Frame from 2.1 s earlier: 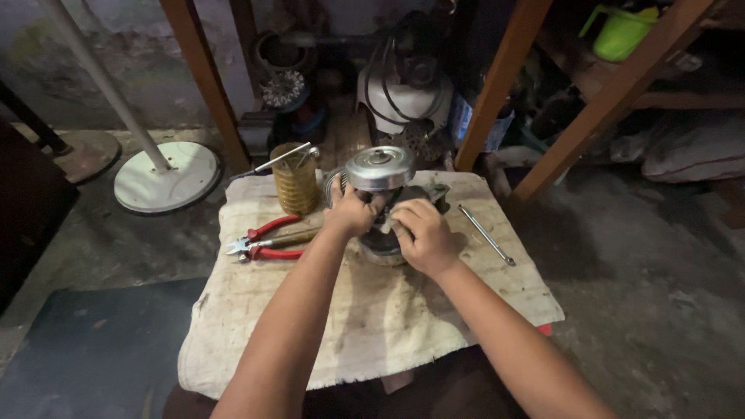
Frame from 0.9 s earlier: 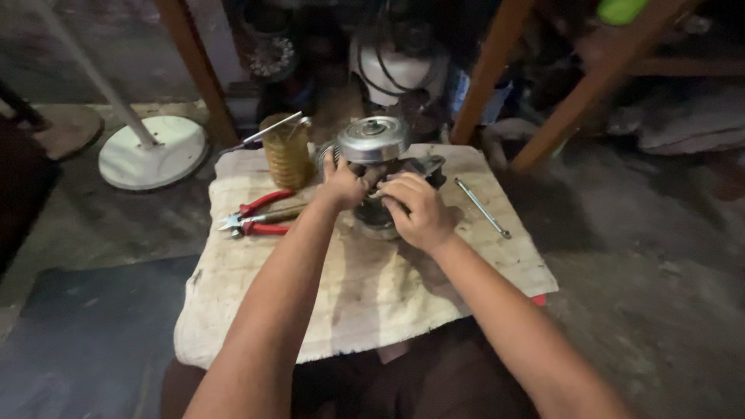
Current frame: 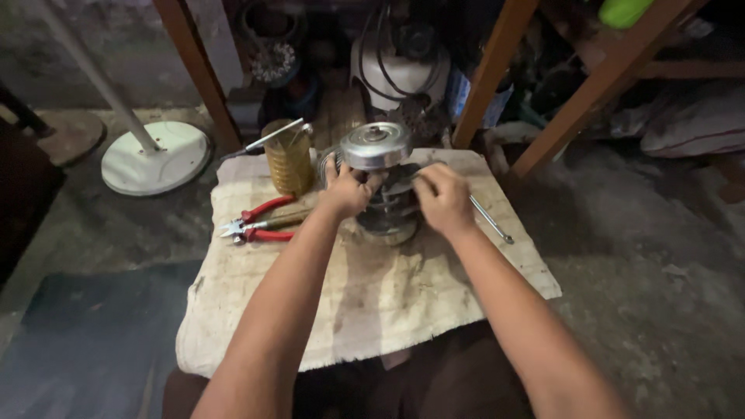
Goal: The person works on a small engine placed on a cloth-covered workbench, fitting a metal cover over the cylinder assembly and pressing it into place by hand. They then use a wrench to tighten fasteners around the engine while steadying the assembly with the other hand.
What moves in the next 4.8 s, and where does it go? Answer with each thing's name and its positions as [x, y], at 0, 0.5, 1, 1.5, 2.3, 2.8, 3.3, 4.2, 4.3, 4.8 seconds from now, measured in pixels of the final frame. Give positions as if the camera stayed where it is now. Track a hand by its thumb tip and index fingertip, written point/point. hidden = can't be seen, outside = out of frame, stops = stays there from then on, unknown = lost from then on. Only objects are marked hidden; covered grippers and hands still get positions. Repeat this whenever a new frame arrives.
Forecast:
piece of sandpaper: [417, 178] [436, 173] [391, 193] [384, 203] [443, 159] [420, 170] [424, 172] [412, 173] [423, 172] [420, 177]
left hand: [384, 179]/[373, 161] [388, 179]/[373, 156] [385, 177]/[374, 153] [375, 188]/[390, 171] [382, 180]/[370, 160] [383, 180]/[370, 160] [387, 178]/[372, 164] [388, 181]/[372, 160] [390, 181]/[373, 161] [393, 181]/[376, 166]
right hand: [417, 181]/[418, 177] [429, 176]/[431, 173] [400, 192]/[400, 188] [389, 211]/[389, 204] [448, 142]/[453, 142] [426, 182]/[420, 161] [439, 205]/[426, 187] [422, 221]/[413, 170] [432, 222]/[427, 177] [430, 225]/[422, 176]

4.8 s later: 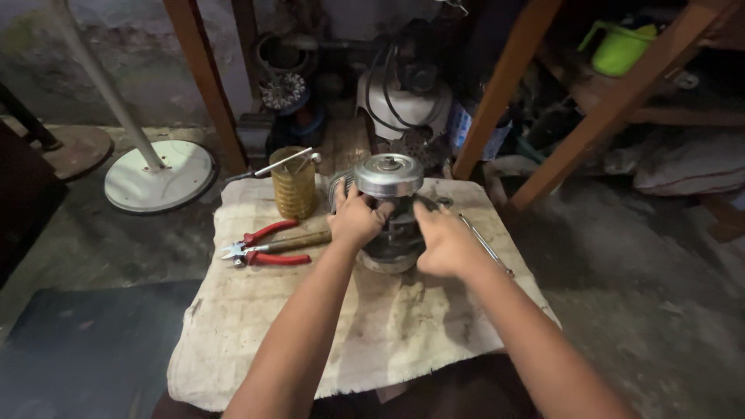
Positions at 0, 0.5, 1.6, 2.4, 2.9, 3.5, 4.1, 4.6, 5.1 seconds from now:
piece of sandpaper: [420, 205] [419, 204] [418, 205] [430, 208] [419, 208] [421, 213] [429, 213] [432, 213] [436, 214]
left hand: [393, 208]/[377, 193] [395, 208]/[377, 189] [395, 208]/[377, 195] [395, 207]/[378, 191] [392, 210]/[374, 187] [395, 214]/[374, 183] [403, 217]/[387, 182] [405, 217]/[390, 187] [404, 213]/[399, 185]
right hand: [428, 254]/[422, 204] [425, 250]/[417, 206] [432, 230]/[423, 207] [428, 220]/[428, 204] [411, 227]/[422, 208] [430, 262]/[424, 222] [438, 247]/[434, 222] [438, 242]/[430, 220] [444, 240]/[431, 216]

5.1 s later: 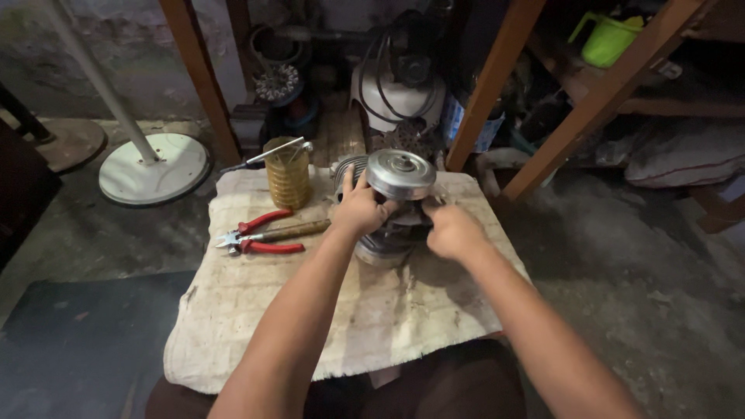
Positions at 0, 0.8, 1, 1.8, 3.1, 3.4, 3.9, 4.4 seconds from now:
piece of sandpaper: [430, 206] [441, 178] [427, 181] [456, 166] [441, 186] [407, 202] [418, 196] [424, 190]
left hand: [398, 205]/[393, 177] [392, 204]/[380, 185] [391, 199]/[379, 179] [388, 195]/[372, 175] [390, 193]/[368, 170] [389, 192]/[369, 175] stops
right hand: [438, 231]/[425, 207] [454, 174]/[451, 166] [429, 205]/[437, 200] [464, 172]/[460, 166] [435, 215]/[427, 199] [421, 215]/[413, 200] [415, 218]/[418, 200] [415, 221]/[424, 201]

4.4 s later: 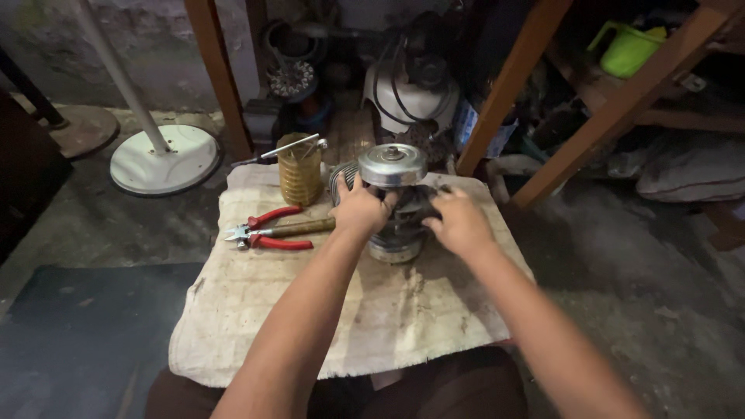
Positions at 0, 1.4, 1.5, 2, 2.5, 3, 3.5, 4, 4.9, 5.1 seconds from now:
piece of sandpaper: [433, 193] [432, 185] [432, 184] [435, 183] [434, 182] [438, 183] [440, 181] [417, 162] [417, 169] [402, 180]
left hand: [399, 195]/[382, 177] [402, 195]/[385, 178] [402, 197]/[385, 179] [403, 194]/[389, 176] [404, 195]/[388, 180] [403, 203]/[387, 187] [405, 203]/[388, 180] [403, 198]/[383, 180] [419, 201]/[412, 143] [407, 208]/[399, 145]
right hand: [422, 224]/[432, 204] [436, 212]/[431, 203] [435, 213]/[432, 208] [439, 211]/[437, 206] [440, 217]/[436, 205] [443, 221]/[442, 211] [444, 218]/[439, 207] [435, 182]/[422, 153] [425, 189]/[416, 168] [416, 186]/[409, 173]

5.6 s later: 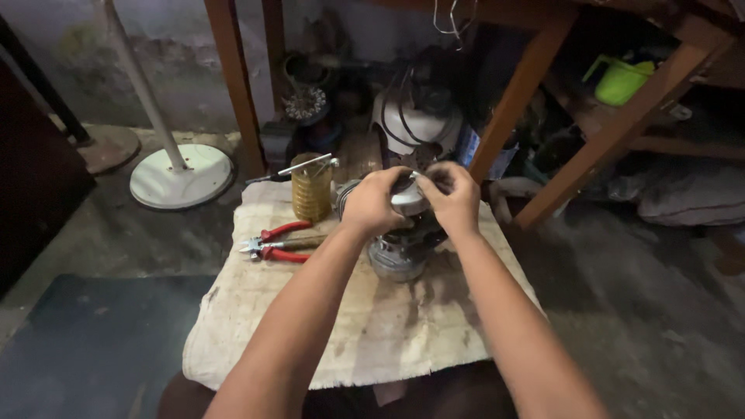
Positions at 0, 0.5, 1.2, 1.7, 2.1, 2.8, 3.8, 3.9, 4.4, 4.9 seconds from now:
piece of sandpaper: [433, 180] [413, 193] [416, 188] [425, 202] [415, 200] [432, 188] [412, 179] [410, 177] [417, 193] [410, 178]
left hand: [405, 224]/[405, 174] [399, 208]/[402, 166] [408, 212]/[405, 167] [411, 218]/[408, 172] [408, 221]/[403, 170] [422, 215]/[403, 167] [417, 227]/[398, 167] [421, 219]/[396, 164] [411, 226]/[382, 164] [414, 224]/[378, 173]
right hand: [415, 182]/[424, 182] [395, 208]/[410, 172] [416, 225]/[411, 178] [426, 207]/[435, 211] [415, 183]/[422, 209] [427, 170]/[439, 183] [409, 168]/[415, 180] [405, 165]/[412, 176] [413, 183]/[427, 198] [400, 171]/[411, 181]

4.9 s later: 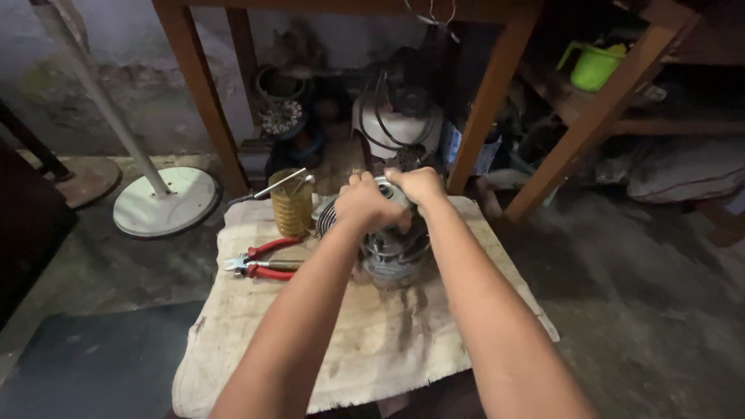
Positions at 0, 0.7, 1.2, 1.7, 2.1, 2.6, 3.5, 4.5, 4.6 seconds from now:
piece of sandpaper: [397, 180] [401, 188] [389, 183] [415, 189] [455, 196] [421, 212] [425, 233] [410, 235] [411, 235]
left hand: [404, 228]/[364, 179] [400, 227]/[361, 172] [412, 222]/[359, 179] [411, 208]/[358, 173] [399, 224]/[356, 176] [391, 230]/[362, 169] [402, 232]/[374, 168] [393, 241]/[366, 180] [392, 243]/[365, 180]
right hand: [386, 175]/[398, 184] [387, 174]/[404, 181] [375, 172]/[385, 180] [410, 189]/[414, 197] [447, 198]/[457, 186] [423, 220]/[421, 212] [433, 268]/[428, 241] [409, 276]/[406, 230] [411, 283]/[408, 240]

